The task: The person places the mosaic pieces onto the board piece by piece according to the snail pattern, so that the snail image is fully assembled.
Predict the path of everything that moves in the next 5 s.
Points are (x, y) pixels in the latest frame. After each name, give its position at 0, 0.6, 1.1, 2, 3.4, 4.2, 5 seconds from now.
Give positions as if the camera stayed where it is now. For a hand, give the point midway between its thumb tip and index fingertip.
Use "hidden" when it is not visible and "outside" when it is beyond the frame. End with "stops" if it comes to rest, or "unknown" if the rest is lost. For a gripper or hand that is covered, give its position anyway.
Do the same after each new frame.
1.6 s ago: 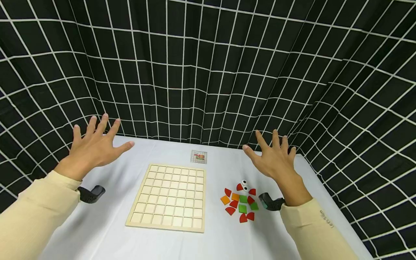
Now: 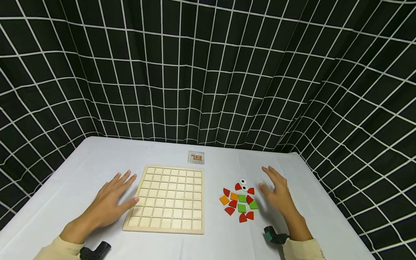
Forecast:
red quarter-circle mosaic piece: (251, 191) (251, 191) (251, 191) (256, 189) (201, 171) (190, 184) (188, 187)
left hand: (140, 187) (144, 198) stops
right hand: (265, 176) (258, 188) (255, 193) (257, 190) (201, 170) (189, 184) (188, 187)

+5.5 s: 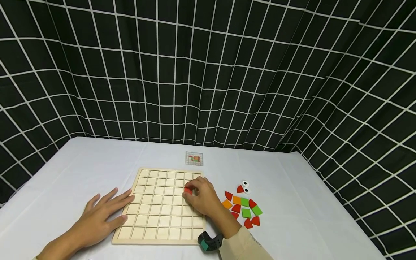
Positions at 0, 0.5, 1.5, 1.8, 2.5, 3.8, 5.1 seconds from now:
red quarter-circle mosaic piece: (252, 204) (252, 204) (252, 204) (252, 204) (254, 202) (258, 199) (239, 190)
right hand: (188, 191) (199, 178) (264, 191) (262, 194) (257, 204) (258, 199) (239, 191)

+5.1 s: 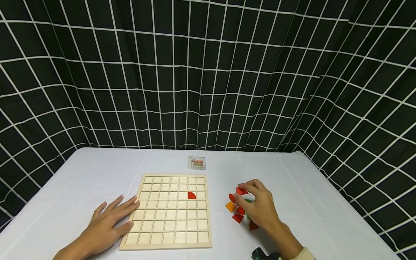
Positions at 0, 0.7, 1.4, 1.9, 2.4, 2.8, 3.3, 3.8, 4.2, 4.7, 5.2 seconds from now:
red quarter-circle mosaic piece: (240, 191) (210, 188) (194, 196) (193, 202) stops
right hand: (241, 192) (211, 188) (194, 198) (192, 204) (191, 205) (193, 204) (194, 204) (204, 190) (224, 184) (246, 187) (243, 195)

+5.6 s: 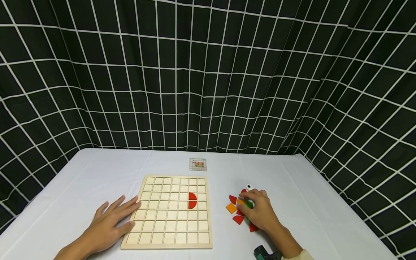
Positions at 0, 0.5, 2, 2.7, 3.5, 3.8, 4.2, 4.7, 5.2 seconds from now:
orange square mosaic piece: (240, 203) (240, 204) (243, 201) (242, 200) (241, 200) (241, 200) (241, 193) (229, 190) (207, 184)
right hand: (242, 201) (241, 203) (245, 201) (245, 202) (243, 201) (244, 201) (244, 194) (230, 191) (209, 184)

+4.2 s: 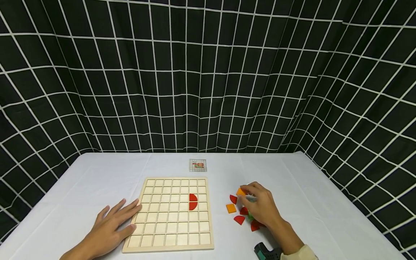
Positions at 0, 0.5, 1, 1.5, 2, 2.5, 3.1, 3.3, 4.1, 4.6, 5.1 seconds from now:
orange square mosaic piece: (241, 192) (228, 189) (206, 185) (187, 182) (184, 190) (183, 197) stops
right hand: (244, 193) (230, 190) (208, 184) (189, 182) (186, 189) (185, 196) (187, 188) (192, 183) (236, 183) (234, 197) (231, 208)

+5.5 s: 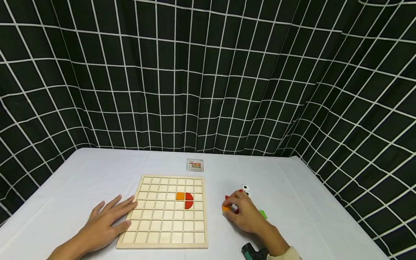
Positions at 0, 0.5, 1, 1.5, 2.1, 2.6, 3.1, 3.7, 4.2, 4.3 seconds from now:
orange square mosaic piece: (226, 209) (226, 203) (219, 199) (206, 194) (183, 191) (178, 199) (178, 204) stops
right hand: (228, 210) (227, 204) (220, 200) (206, 195) (183, 192) (178, 199) (179, 205) (182, 203) (190, 192) (194, 188)

